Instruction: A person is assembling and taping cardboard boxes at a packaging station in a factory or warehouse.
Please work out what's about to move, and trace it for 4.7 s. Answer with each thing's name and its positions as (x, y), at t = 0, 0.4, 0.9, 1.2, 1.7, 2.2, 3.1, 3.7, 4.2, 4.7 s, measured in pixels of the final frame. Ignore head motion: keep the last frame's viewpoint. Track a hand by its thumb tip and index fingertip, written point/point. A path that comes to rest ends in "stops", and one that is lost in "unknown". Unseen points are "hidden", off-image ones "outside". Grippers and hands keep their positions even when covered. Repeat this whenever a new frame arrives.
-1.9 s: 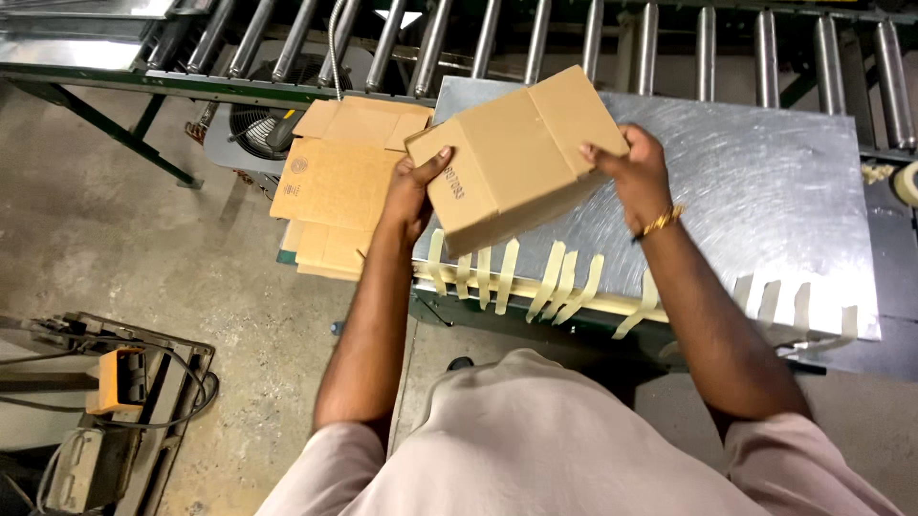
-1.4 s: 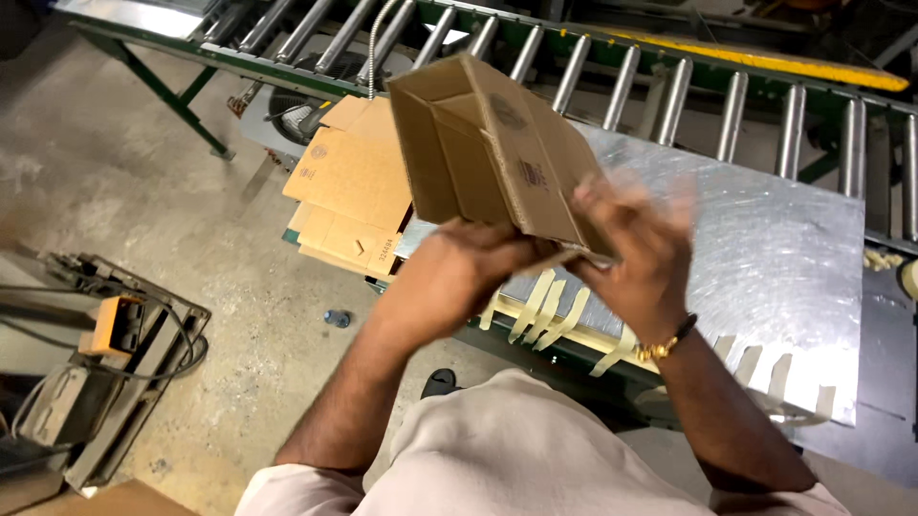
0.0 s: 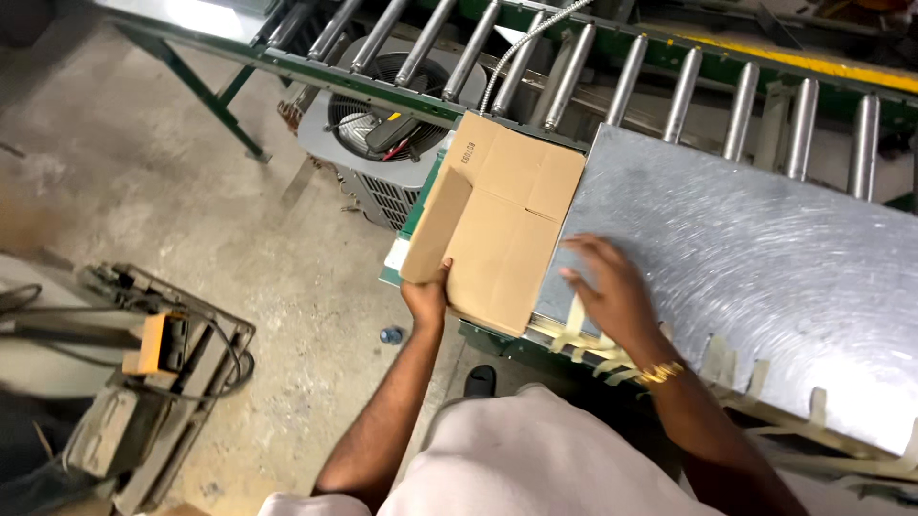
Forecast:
tan cardboard box: (495, 222) (494, 223) (489, 217) (491, 213) (491, 208) (491, 208) (491, 208) (491, 208) (491, 208) (474, 198)
left hand: (448, 258)/(427, 255) (458, 266)/(420, 238) (479, 293)/(521, 227) (522, 277)/(533, 227) unknown
right hand: (567, 268)/(569, 245) (498, 282)/(497, 246) (531, 296)/(537, 271) (648, 398)/(650, 376) outside outside (786, 467)/(764, 454) outside outside outside/(901, 278)

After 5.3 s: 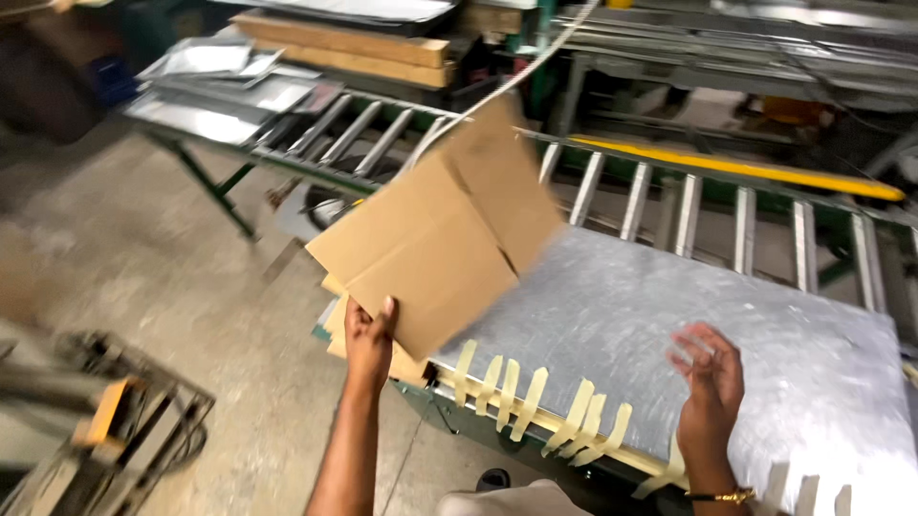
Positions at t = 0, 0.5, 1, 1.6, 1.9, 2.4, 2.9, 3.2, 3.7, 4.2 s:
tan cardboard box: (438, 236) (674, 348) (722, 310) (713, 315) (704, 318) (702, 320) (700, 318) (701, 319) (696, 323) (697, 332)
masking tape strip: (666, 472) (666, 472) (666, 472) (666, 472) (666, 472) (666, 472) (666, 472) (662, 457) (687, 495) (792, 327)
left hand: (388, 299)/(377, 279) (583, 333)/(581, 277) (699, 330)/(674, 280) (648, 298)/(643, 279) (651, 296)/(657, 276) (606, 443)/(612, 442) (644, 489)/(648, 482) (641, 494)/(639, 480) (672, 493)/(667, 496) (793, 318)/(780, 326)
right hand: (704, 351)/(701, 327) (853, 374)/(863, 336) (802, 297)/(828, 257) (781, 324)/(834, 287) (762, 349)/(773, 322) (757, 348)/(774, 328) (757, 348)/(780, 333) (757, 345)/(776, 327) (745, 344)/(773, 325) (741, 349)/(777, 310)

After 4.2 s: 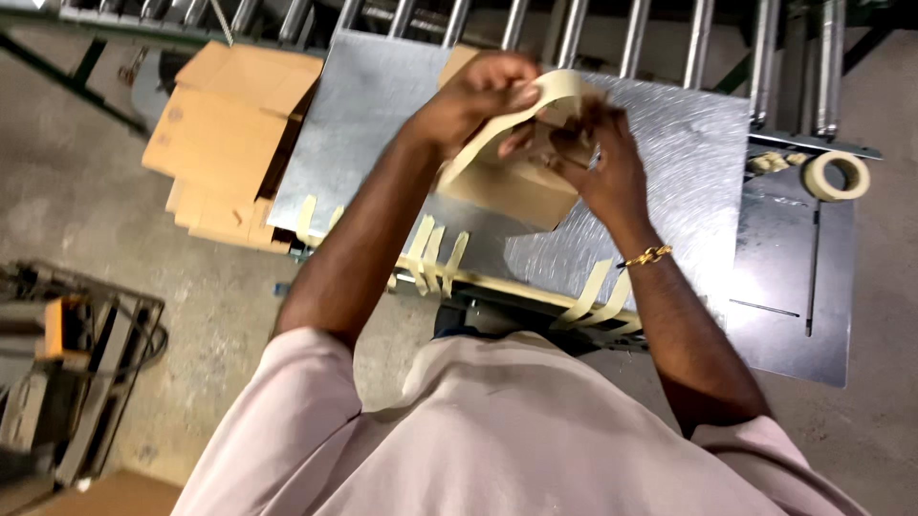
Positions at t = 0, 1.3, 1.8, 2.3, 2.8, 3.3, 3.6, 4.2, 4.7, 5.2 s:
tan cardboard box: (514, 151) (521, 143) (518, 138) (510, 125) (511, 123) (510, 121) (513, 122) (516, 128) (524, 135) (515, 118)
masking tape strip: (514, 115) (531, 118) (503, 118) (543, 90) (505, 75) (507, 85) (494, 89) (458, 33) (553, 10) (542, 91)
left hand: (535, 107)/(530, 120) (582, 121)/(581, 119) (580, 132)/(580, 125) (516, 107)/(505, 103) (466, 79)/(460, 91) (464, 87)/(459, 102) (455, 90)/(450, 101) (455, 68)/(443, 77) (541, 46)/(544, 51) (521, 84)/(509, 88)
right hand: (543, 160)/(581, 109) (608, 144)/(607, 158) (573, 142)/(621, 93) (538, 145)/(592, 91) (537, 144)/(572, 100) (528, 134)/(579, 104) (526, 132)/(576, 93) (517, 147)/(572, 93) (543, 142)/(569, 107) (608, 106)/(600, 103)

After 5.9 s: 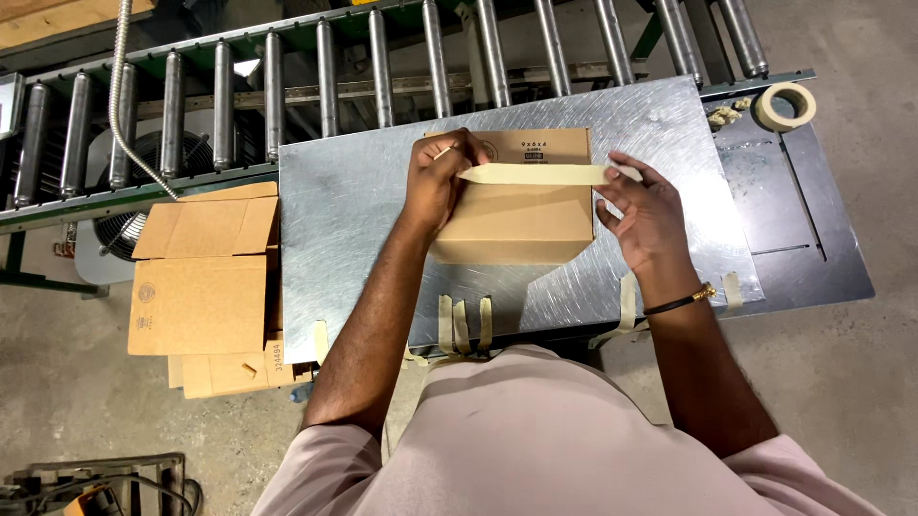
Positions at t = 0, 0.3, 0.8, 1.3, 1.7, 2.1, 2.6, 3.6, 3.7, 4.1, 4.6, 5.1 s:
masking tape strip: (536, 175) (533, 171) (522, 172) (519, 172) (498, 168) (495, 179) (485, 177) (487, 179) (489, 178) (505, 180) stops
left hand: (477, 159)/(473, 171) (467, 157)/(477, 162) (450, 153)/(456, 159) (457, 153)/(466, 160) (452, 150)/(458, 161) (441, 179)/(446, 190) (438, 178)/(433, 178) (429, 175)/(412, 182) (428, 174)/(408, 183) (425, 174)/(425, 186) (429, 186)/(425, 195) (480, 217)/(459, 179)
right hand: (612, 170)/(616, 155) (609, 166)/(616, 161) (609, 169)/(615, 169) (595, 181)/(613, 180) (517, 211)/(545, 146) (512, 214)/(550, 142) (509, 210)/(539, 152) (512, 212)/(541, 155) (516, 216)/(542, 154) (561, 216)/(588, 149) (567, 229)/(600, 160) (562, 224)/(574, 163)

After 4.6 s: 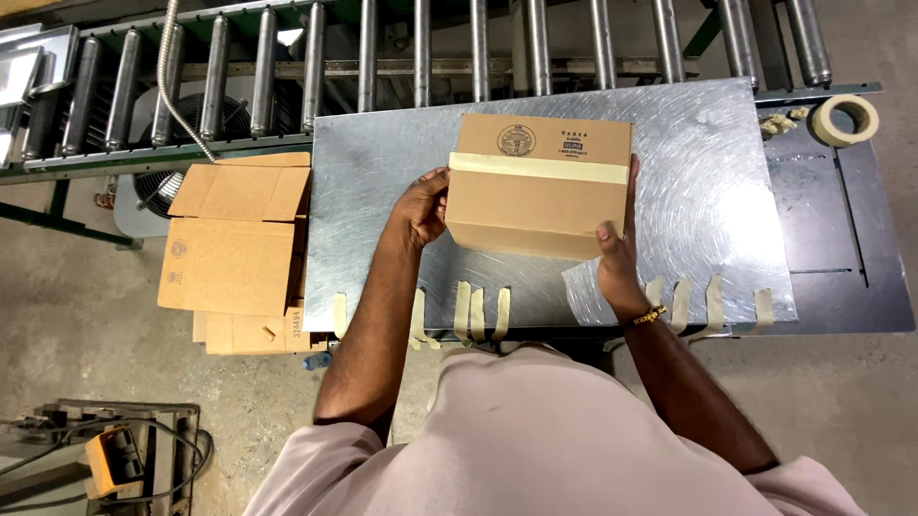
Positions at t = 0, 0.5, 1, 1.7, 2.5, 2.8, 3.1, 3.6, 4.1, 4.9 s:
tan cardboard box: (538, 186) (535, 185) (534, 184) (531, 183) (539, 182) (543, 183) (543, 181) (539, 183) (542, 187) (694, 189)
left hand: (457, 169)/(453, 179) (507, 204)/(489, 164) (513, 195)/(476, 160) (483, 194)/(443, 162) (494, 163)/(455, 168) (471, 157)/(463, 165) (459, 152)/(462, 165) (459, 156)/(453, 170) (452, 171)/(460, 163) (532, 196)/(561, 150)
right hand: (594, 225)/(638, 158) (589, 220)/(610, 158) (597, 209)/(601, 161) (600, 211)/(622, 169) (614, 168)/(623, 165) (626, 159)/(635, 182) (635, 162)/(635, 181) (633, 173)/(634, 186) (640, 177)/(636, 177) (863, 160)/(771, 146)

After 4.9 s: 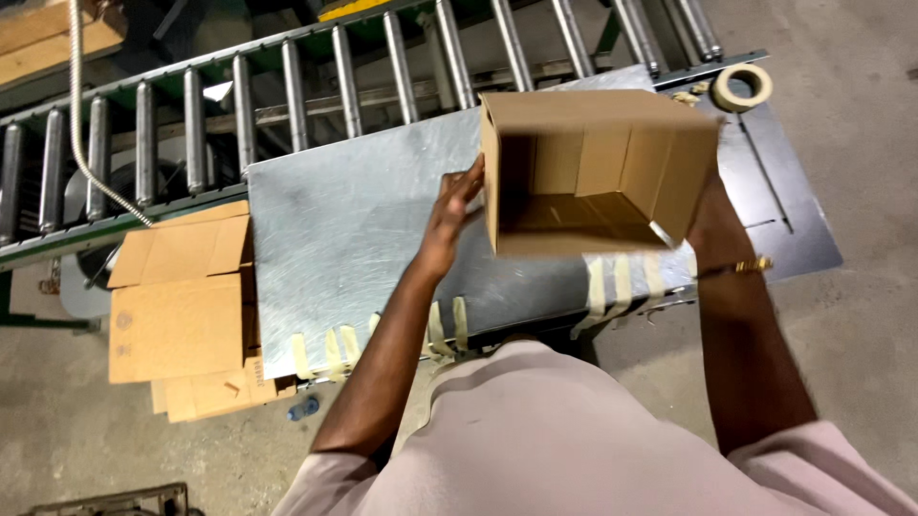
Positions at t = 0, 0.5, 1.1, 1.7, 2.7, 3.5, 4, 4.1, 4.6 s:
tan cardboard box: (595, 172) (593, 127) (540, 163) stops
orange-brown cardboard box: (181, 294) (181, 294) (180, 311) (177, 301) (311, 237) (315, 246) (321, 244) (321, 243) (342, 235)
left hand: (453, 205)/(479, 158) (500, 124)/(513, 144) (222, 349)/(220, 365) (151, 388)/(130, 371) (300, 297)/(206, 233) (271, 280)/(284, 227) (313, 304)/(315, 246) (311, 308)/(316, 249) (313, 257)/(249, 207)
right hand: (732, 122)/(663, 123) (695, 147)/(678, 135) (524, 267)/(524, 249) (323, 339)/(329, 297) (392, 267)/(392, 163) (375, 259)/(365, 178) (370, 276)/(357, 189) (366, 265)/(352, 200) (376, 228)/(381, 141)

